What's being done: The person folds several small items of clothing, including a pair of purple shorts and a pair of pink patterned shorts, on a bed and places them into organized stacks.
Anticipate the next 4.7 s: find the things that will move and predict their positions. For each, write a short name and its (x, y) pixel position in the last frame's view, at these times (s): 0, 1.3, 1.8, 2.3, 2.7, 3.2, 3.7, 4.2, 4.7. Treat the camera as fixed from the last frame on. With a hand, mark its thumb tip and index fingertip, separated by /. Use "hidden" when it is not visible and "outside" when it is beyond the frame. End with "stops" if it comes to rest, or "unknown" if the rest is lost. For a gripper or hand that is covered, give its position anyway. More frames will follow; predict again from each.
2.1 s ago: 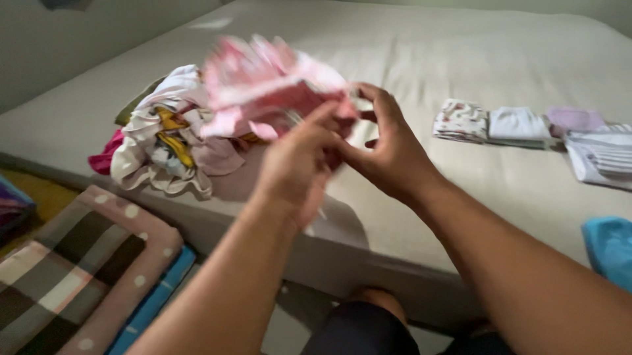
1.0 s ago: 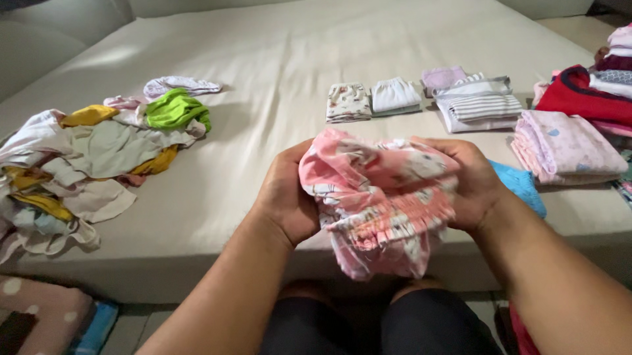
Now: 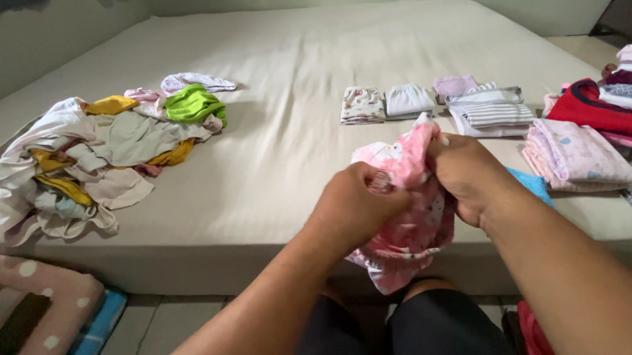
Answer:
pink cat-print shorts: (410, 202) (406, 204) (401, 209) (379, 210) (372, 184) (382, 173) (389, 178) (399, 204) (412, 212)
left hand: (412, 201)/(386, 194) (367, 164)/(348, 167) (379, 171)/(380, 185) (293, 142)/(306, 149) (276, 133)/(259, 136) (378, 179)/(367, 185) (347, 169)/(339, 181) (397, 212)/(396, 223) (368, 181)/(370, 199)
right hand: (417, 144)/(404, 149) (454, 160)/(407, 159) (416, 175)/(398, 190) (449, 215)/(440, 221) (463, 147)/(432, 156) (400, 165)/(398, 141) (454, 153)/(432, 141) (449, 127)/(420, 129) (444, 123)/(417, 134)

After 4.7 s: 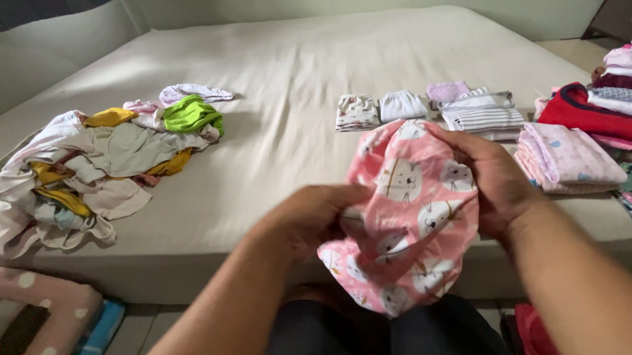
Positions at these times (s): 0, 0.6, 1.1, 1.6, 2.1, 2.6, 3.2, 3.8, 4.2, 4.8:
pink cat-print shorts: (407, 215) (423, 208) (398, 205) (347, 189) (350, 188) (349, 200) (347, 188) (362, 170) (377, 228) (397, 238)
left hand: (364, 185)/(366, 202) (354, 185)/(383, 217) (316, 143)/(352, 150) (278, 152)/(283, 170) (345, 184)/(348, 192) (290, 154)/(319, 155) (289, 184)/(279, 198) (298, 230)/(297, 242) (367, 169)/(388, 139) (357, 192)/(341, 205)
right hand: (436, 128)/(410, 138) (462, 152)/(432, 146) (439, 154)/(422, 148) (407, 150)/(397, 160) (375, 134)/(357, 163) (391, 131)/(385, 140) (414, 176)/(405, 186) (437, 127)/(416, 121) (420, 185)/(390, 192) (455, 144)/(443, 143)

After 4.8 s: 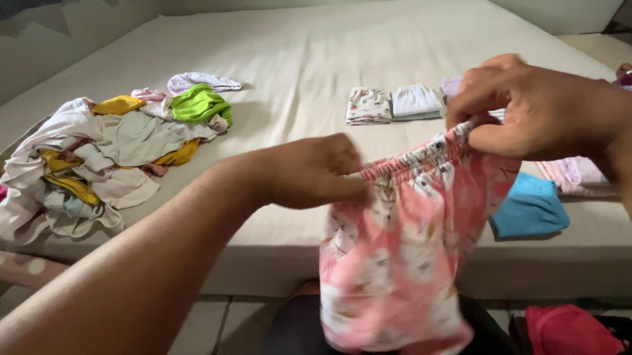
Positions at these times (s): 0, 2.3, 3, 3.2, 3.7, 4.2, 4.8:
pink cat-print shorts: (407, 242) (253, 29) (351, 176) (356, 177) (353, 189) (344, 194) (341, 193)
left hand: (366, 193)/(348, 205) (234, 53)/(235, 50) (275, 200)/(270, 202) (311, 218)/(287, 238) (300, 241)/(300, 250) (284, 201)/(289, 215) (292, 163)/(296, 177)
right hand: (473, 143)/(461, 141) (396, 27)/(395, 28) (399, 213)/(407, 209) (387, 218)/(409, 216) (423, 225)/(430, 220) (375, 227)/(382, 185) (370, 229)/(377, 190)

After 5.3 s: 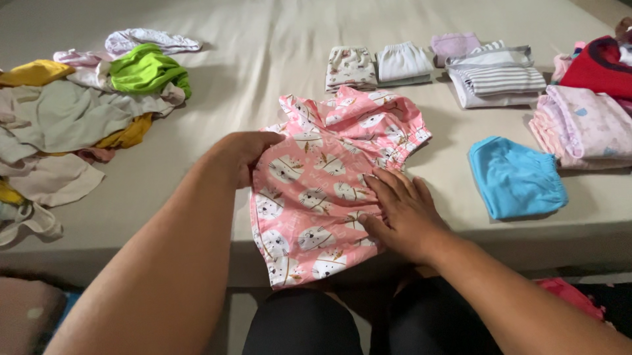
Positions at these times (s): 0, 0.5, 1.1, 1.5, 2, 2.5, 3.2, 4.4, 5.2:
pink cat-print shorts: (331, 179) (329, 182) (329, 184) (337, 185) (334, 184) (337, 180) (342, 179) (345, 176) (353, 188)
left hand: (280, 135)/(283, 147) (261, 130)/(259, 151) (263, 184)/(235, 173) (270, 212)/(238, 200) (284, 267)/(283, 254) (278, 244)/(275, 215) (284, 258)/(285, 240) (286, 217)/(280, 192) (255, 238)/(255, 229)
right hand: (364, 221)/(371, 176) (364, 221)/(372, 177) (355, 233)/(371, 170) (367, 229)/(380, 167) (400, 236)/(394, 212) (381, 232)/(382, 214) (411, 191)/(407, 188) (412, 185)/(401, 185) (414, 224)/(405, 217)

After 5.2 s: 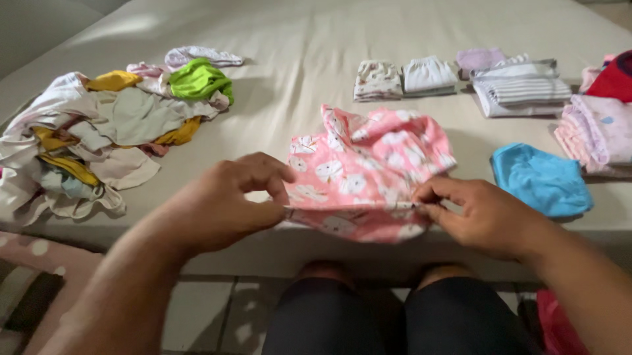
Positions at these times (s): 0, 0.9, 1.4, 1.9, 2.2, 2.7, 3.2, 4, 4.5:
pink cat-print shorts: (367, 176) (375, 193) (372, 187) (358, 167) (356, 169) (347, 170) (343, 174) (391, 225) (376, 185)
left hand: (282, 209)/(282, 204) (366, 139)/(368, 144) (366, 126)/(369, 131) (332, 103)/(333, 102) (324, 102)/(323, 102) (307, 113)/(309, 112) (305, 118)/(308, 115) (306, 147)/(276, 151) (289, 168)/(269, 165)
right hand: (424, 213)/(417, 208) (412, 146)/(412, 140) (409, 138)/(411, 134) (409, 220)/(415, 207) (402, 225)/(409, 199) (397, 208)/(410, 201) (400, 205)/(401, 190) (453, 149)/(448, 148) (460, 147)/(461, 154)

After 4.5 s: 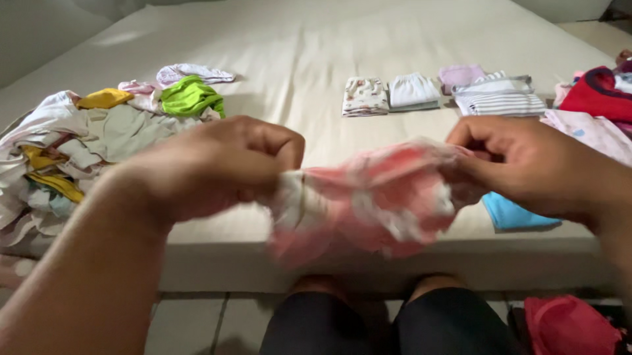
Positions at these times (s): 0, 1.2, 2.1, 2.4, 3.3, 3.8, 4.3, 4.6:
pink cat-print shorts: (367, 199) (348, 174) (363, 184) (362, 190) (359, 186) (359, 198) (367, 172) (367, 186)
left hand: (282, 185)/(262, 182) (315, 144)/(307, 166) (292, 225)/(289, 222) (295, 167)/(300, 162) (314, 121)/(313, 122) (312, 143)/(312, 143) (322, 123)/(323, 127) (300, 123)/(306, 134)
right hand: (448, 161)/(449, 167) (373, 159)/(369, 140) (430, 154)/(438, 149) (402, 137)/(409, 133) (388, 138)/(395, 146) (394, 144)/(397, 146) (408, 125)/(408, 127) (420, 126)/(426, 135)

